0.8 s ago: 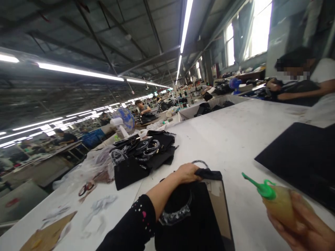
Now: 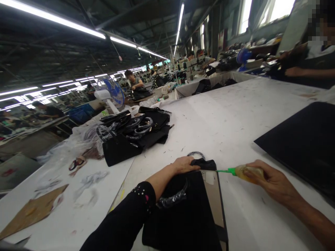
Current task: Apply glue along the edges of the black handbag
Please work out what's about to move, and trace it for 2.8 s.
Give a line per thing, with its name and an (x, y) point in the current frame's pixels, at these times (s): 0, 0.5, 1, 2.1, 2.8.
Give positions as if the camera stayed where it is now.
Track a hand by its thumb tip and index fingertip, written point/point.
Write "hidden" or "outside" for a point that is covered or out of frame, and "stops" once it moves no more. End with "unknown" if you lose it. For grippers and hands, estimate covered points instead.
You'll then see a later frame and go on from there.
right hand: (245, 171)/(243, 170) (244, 170)/(241, 172) (242, 168)/(240, 172) (246, 171)/(246, 177) (249, 177)/(242, 177)

